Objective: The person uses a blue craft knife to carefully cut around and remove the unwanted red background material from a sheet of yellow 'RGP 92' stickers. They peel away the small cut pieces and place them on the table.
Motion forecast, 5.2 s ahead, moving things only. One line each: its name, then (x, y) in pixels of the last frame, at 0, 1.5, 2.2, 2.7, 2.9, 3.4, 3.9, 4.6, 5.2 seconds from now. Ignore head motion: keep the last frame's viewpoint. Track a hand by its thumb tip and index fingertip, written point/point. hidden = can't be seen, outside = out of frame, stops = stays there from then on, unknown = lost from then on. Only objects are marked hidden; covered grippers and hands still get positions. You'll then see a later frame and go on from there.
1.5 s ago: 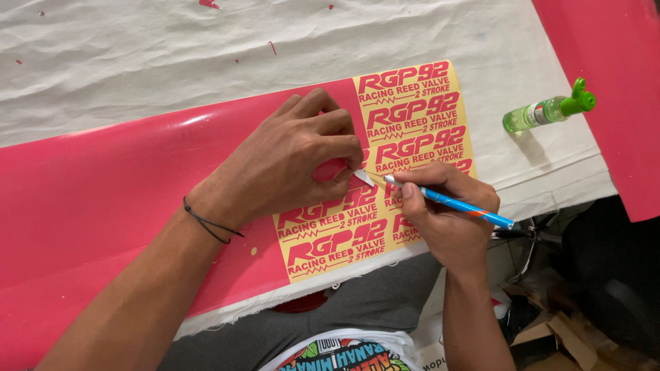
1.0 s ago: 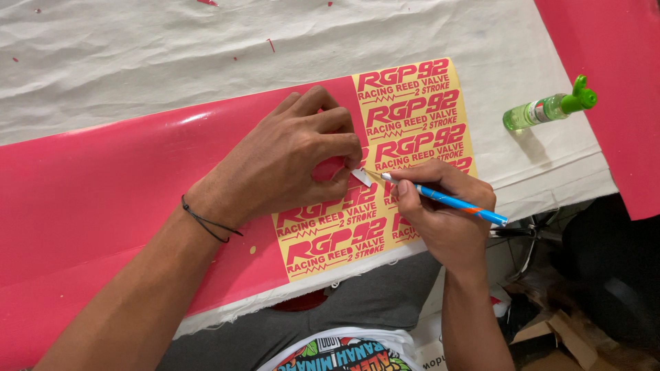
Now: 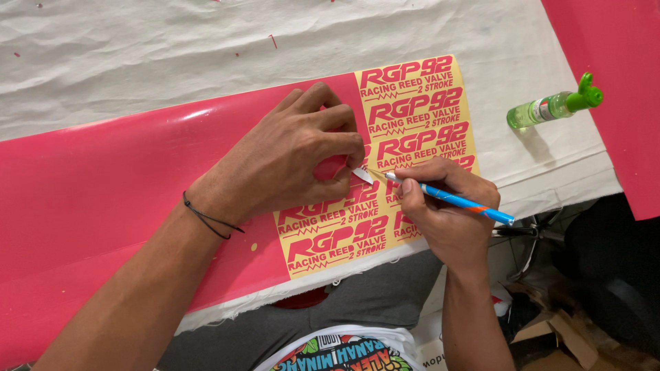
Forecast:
peeled strip of red vinyl with white underside: (362, 174) (362, 180) (360, 179) (359, 180) (357, 179) (355, 179) (353, 178) (350, 176) (346, 176)

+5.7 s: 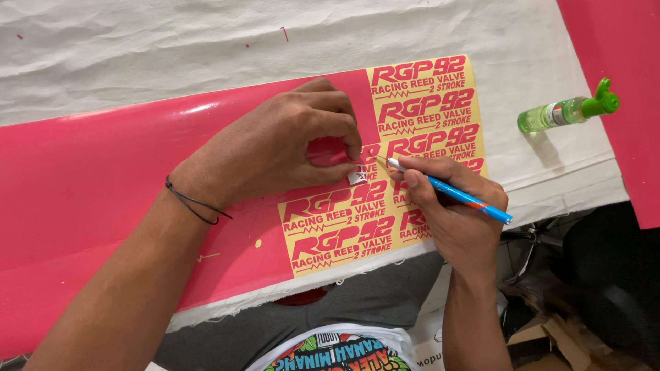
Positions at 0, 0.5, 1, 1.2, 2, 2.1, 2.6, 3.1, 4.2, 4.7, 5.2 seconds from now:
blue craft knife: (444, 188) (438, 201) (452, 202) (444, 201) (445, 201) (444, 201) (441, 204) (442, 204) (437, 209) (431, 214) (434, 215)
peeled strip of red vinyl with white underside: (357, 176) (358, 179) (356, 180) (356, 181) (348, 178) (346, 178) (344, 178) (341, 177) stops
left hand: (361, 168)/(354, 162) (361, 171)/(345, 170) (354, 170)/(342, 170) (356, 172)/(343, 170) (344, 172)/(337, 166) (337, 171)/(335, 167) (336, 171)/(335, 167) (336, 171)/(336, 164) (327, 181)/(332, 168) (334, 183)/(331, 181) (330, 184)/(332, 184)
right hand: (410, 170)/(405, 160) (398, 185)/(396, 180) (412, 181)/(407, 181) (403, 183)/(398, 177) (406, 183)/(400, 179) (405, 184)/(400, 180) (399, 185)/(397, 188) (398, 185)/(398, 182) (395, 180)/(390, 172) (388, 189)/(384, 182) (393, 189)/(389, 184)

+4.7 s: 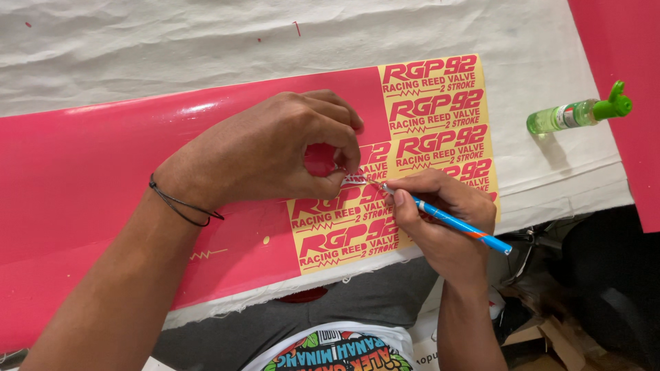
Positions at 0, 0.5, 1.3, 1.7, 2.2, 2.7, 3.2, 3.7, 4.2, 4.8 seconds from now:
left hand: (345, 181)/(342, 179) (341, 183)/(342, 182) (355, 178)/(344, 175) (352, 182)/(347, 178) (352, 184)/(350, 180) (354, 182)/(354, 177) (355, 182)/(354, 176) (359, 186)/(357, 176) (358, 183)/(350, 178) (354, 180)/(344, 182)

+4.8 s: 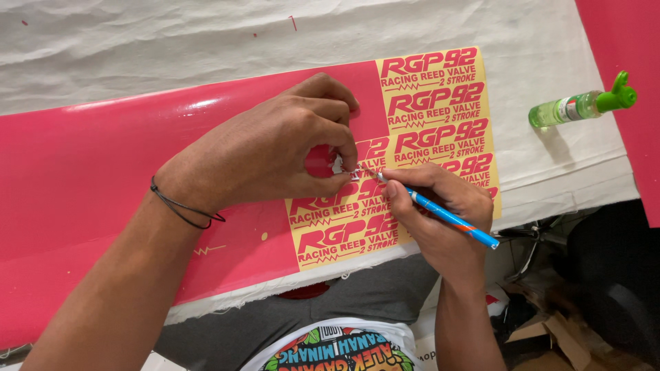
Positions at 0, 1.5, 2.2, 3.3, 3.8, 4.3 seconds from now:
left hand: (351, 176)/(341, 177) (349, 180)/(342, 181) (343, 184)/(324, 181) (341, 187)/(329, 182) (341, 188)/(335, 183) (344, 182)/(335, 182)

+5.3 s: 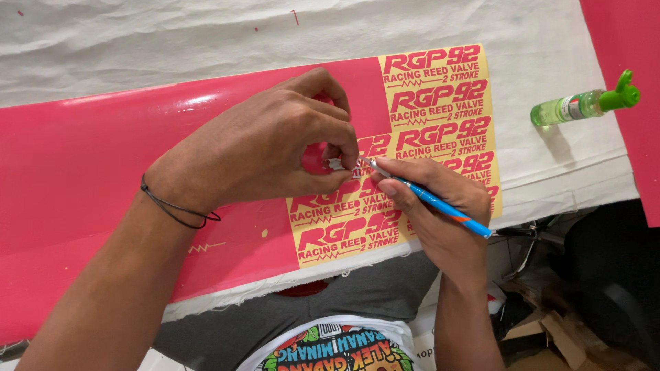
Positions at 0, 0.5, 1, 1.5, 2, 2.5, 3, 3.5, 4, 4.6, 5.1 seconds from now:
blue craft knife: (426, 196) (439, 195) (422, 189) (426, 191) (437, 208) (438, 208) (438, 207) (433, 209) (432, 211) (427, 211) (430, 202)
peeled strip of red vinyl with white underside: (338, 165) (336, 165) (336, 166) (334, 169) (333, 168) (332, 167) (331, 168) (330, 167) (325, 153) (327, 149) (333, 148)
left hand: (349, 173)/(334, 178) (345, 173)/(333, 178) (346, 172)/(329, 178) (346, 184)/(329, 182) (340, 180)/(321, 181) (333, 175)/(315, 181) (332, 183)/(316, 184) (326, 181)/(316, 181) (339, 163)/(322, 171) (359, 163)/(329, 171) (340, 162)/(327, 159)
right hand: (383, 183)/(383, 163) (398, 174)/(405, 163) (382, 176)/(384, 160) (388, 174)/(392, 162) (389, 186)/(395, 182) (392, 185)/(398, 182) (391, 183)/(396, 181) (385, 188)/(391, 185) (387, 188)/(391, 185) (379, 191)/(385, 190) (390, 180)/(394, 172)

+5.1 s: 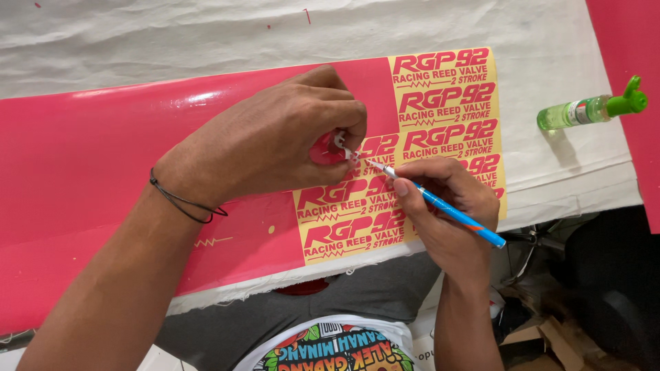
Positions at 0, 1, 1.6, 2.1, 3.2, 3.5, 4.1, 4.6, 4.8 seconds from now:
blue craft knife: (437, 202) (433, 209) (429, 210) (427, 209) (425, 210) (428, 212) (412, 222) (399, 227) (397, 226)
left hand: (350, 160)/(337, 157) (340, 158)/(339, 157) (335, 154)/(336, 158) (340, 157)/(342, 155) (343, 163)/(343, 157) (340, 164)/(340, 158) stops
right hand: (398, 179)/(402, 172) (390, 188)/(393, 185) (383, 189)/(385, 186) (383, 189)/(387, 186) (381, 190)/(384, 186) (382, 191)/(386, 188) (385, 214)/(367, 193) (376, 206)/(360, 190) (376, 209)/(360, 193)

